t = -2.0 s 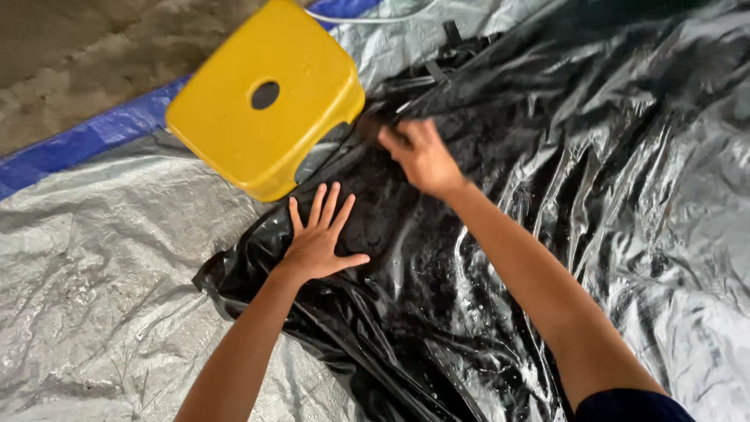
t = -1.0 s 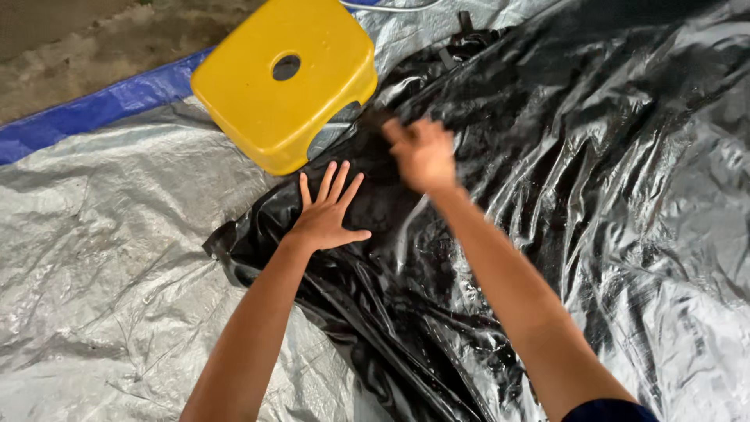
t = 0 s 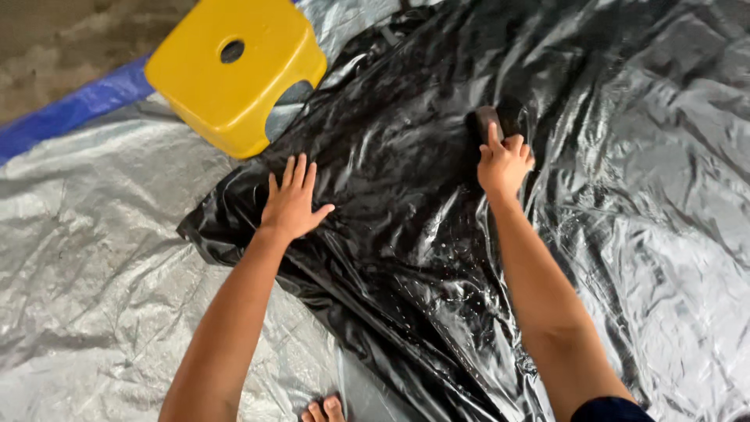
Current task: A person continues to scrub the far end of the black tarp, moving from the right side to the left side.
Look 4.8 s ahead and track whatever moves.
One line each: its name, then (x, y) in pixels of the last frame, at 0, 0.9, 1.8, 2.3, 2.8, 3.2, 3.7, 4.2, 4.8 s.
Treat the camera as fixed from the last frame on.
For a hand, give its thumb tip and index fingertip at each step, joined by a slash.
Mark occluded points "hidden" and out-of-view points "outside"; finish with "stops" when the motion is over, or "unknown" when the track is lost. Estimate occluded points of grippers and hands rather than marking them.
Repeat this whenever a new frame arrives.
brown scrub brush: (490, 129) (428, 244) (376, 109) (322, 115) (321, 131) (332, 103) (360, 186) (419, 239) (436, 217)
left hand: (336, 214)/(319, 171) (343, 266)/(355, 209) (321, 259)/(286, 191) (322, 258)/(289, 191) (309, 249)/(289, 200) (311, 243)/(289, 199) (343, 240)/(334, 199) (356, 277)/(377, 217) (362, 286)/(374, 234)
right hand: (466, 149)/(475, 123) (433, 257)/(415, 240) (369, 137)/(365, 109) (325, 147)/(321, 120) (333, 161)/(322, 141) (340, 142)/(334, 125) (368, 194)/(358, 177) (418, 266)/(417, 244) (428, 241)/(428, 217)

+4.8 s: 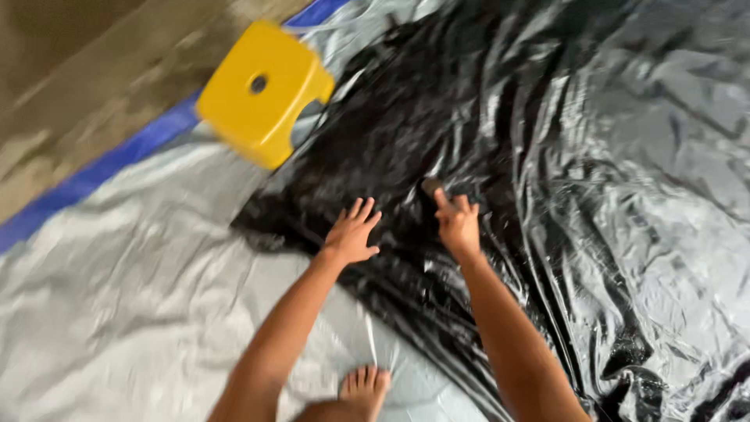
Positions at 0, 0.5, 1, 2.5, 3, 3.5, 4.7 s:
brown scrub brush: (437, 193) (439, 196) (432, 211) stops
black tarp: (516, 182) (501, 198) (476, 233) (482, 227) (485, 232) (478, 235) (456, 234)
left hand: (383, 260)/(388, 216) (333, 285)/(338, 253) (326, 258)/(330, 254) (306, 276)/(317, 271) (308, 301)/(315, 295) (301, 222)/(297, 219) (263, 243)/(256, 221)
right hand: (435, 217)/(432, 196) (431, 218)/(434, 190) (343, 277)/(341, 271) (333, 295)/(334, 296) (330, 318)/(337, 314) (321, 263)/(313, 245) (307, 256)/(306, 246)

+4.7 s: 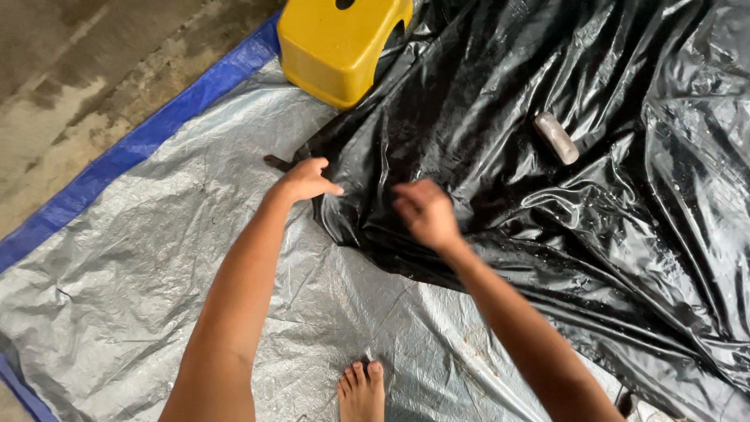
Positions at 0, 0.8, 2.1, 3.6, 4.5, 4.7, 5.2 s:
brown scrub brush: (555, 137) (507, 110) (391, 115) (284, 265) (266, 221) (297, 227) (316, 199)
black tarp: (574, 170) (551, 164) (529, 172) (541, 172) (524, 134) stops
left hand: (344, 199)/(329, 178) (331, 203)/(335, 178) (343, 169)/(332, 172) (332, 206)/(316, 211) (359, 269)/(338, 247) (353, 262)/(329, 244) (345, 249)/(322, 239)
right hand: (400, 208)/(399, 196) (491, 137)/(508, 111) (391, 145)/(394, 120) (284, 279)/(272, 266) (295, 233)/(269, 224) (322, 240)/(305, 233) (342, 217)/(330, 207)

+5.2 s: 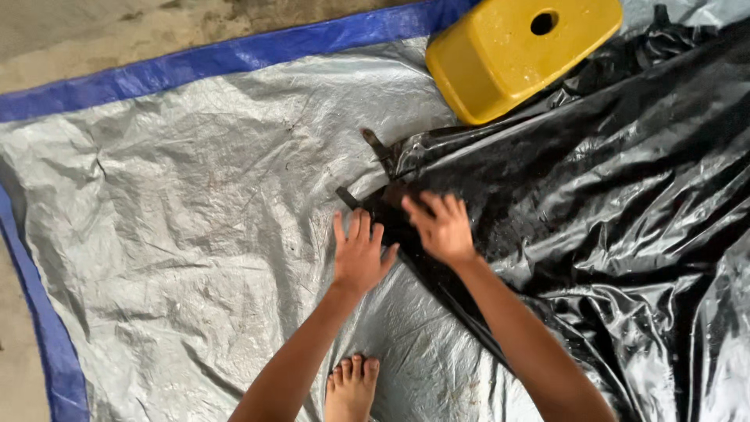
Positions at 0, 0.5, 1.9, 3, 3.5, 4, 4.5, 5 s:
brown scrub brush: (407, 199) (412, 148) (383, 144) (369, 145) (365, 139) (365, 137) (423, 138) (416, 139)
left hand: (398, 251)/(379, 232) (412, 235)/(397, 189) (405, 231)/(397, 187) (402, 234)/(398, 191) stops
right hand: (412, 222)/(405, 207) (411, 175)/(404, 155) (384, 165)/(374, 144) (376, 164)/(361, 157) (377, 162)/(359, 153) (375, 161)/(359, 151) (411, 174)/(407, 158) (410, 165)/(402, 153)

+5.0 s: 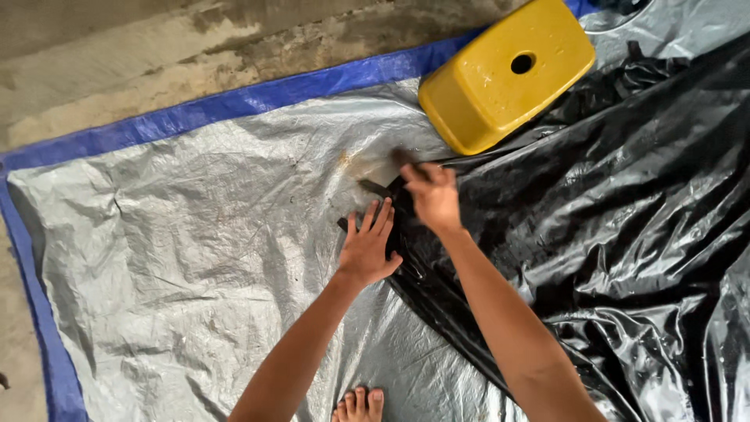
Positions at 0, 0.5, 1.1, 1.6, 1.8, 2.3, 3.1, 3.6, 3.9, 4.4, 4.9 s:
brown scrub brush: (409, 165) (461, 171) (450, 167) (451, 179) (457, 189) (473, 160) (539, 177) (591, 192) (573, 173) (471, 237) (397, 298)
black tarp: (604, 234) (604, 234) (604, 234) (627, 240) (625, 243) (626, 237) (633, 250) (634, 259) (621, 267) (624, 259) (613, 256)
left hand: (396, 259)/(394, 216) (399, 237)/(397, 198) (398, 232)/(394, 198) (387, 211)/(392, 197) (383, 217)/(397, 199) (389, 223)/(392, 211) (391, 209)/(385, 204) (398, 226)/(395, 216) (417, 272)/(413, 242) (398, 294)/(395, 294) (358, 232)/(359, 213)
right hand: (405, 190)/(397, 180) (443, 190)/(441, 174) (432, 173)/(448, 162) (440, 198)/(447, 171) (469, 205)/(462, 185) (470, 174)/(478, 178) (528, 197)/(529, 192) (568, 208)/(602, 204) (545, 184)/(554, 167) (479, 256)/(481, 249) (409, 309)/(400, 298)

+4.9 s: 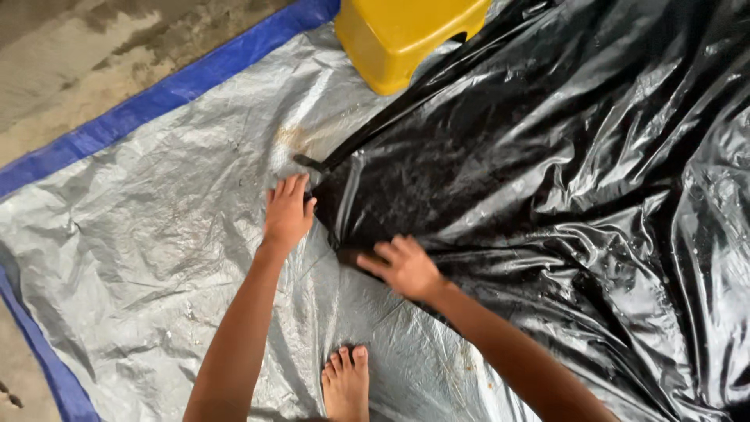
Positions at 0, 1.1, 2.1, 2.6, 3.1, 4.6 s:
brown scrub brush: (361, 260) (314, 214) (321, 217) (320, 185) (356, 197) (348, 194)
black tarp: (562, 176) (529, 162) (525, 170) (516, 163) (547, 163) (548, 177)
left hand: (317, 206)/(313, 186) (296, 189)/(302, 180) (291, 180)/(291, 176) (284, 176)/(287, 179) (351, 239)/(349, 225) (322, 234)/(330, 209)
right hand: (375, 269)/(365, 260) (323, 224)/(308, 217) (332, 222)/(314, 219) (330, 201)/(318, 195) (367, 216)/(358, 206) (359, 221)/(348, 209)

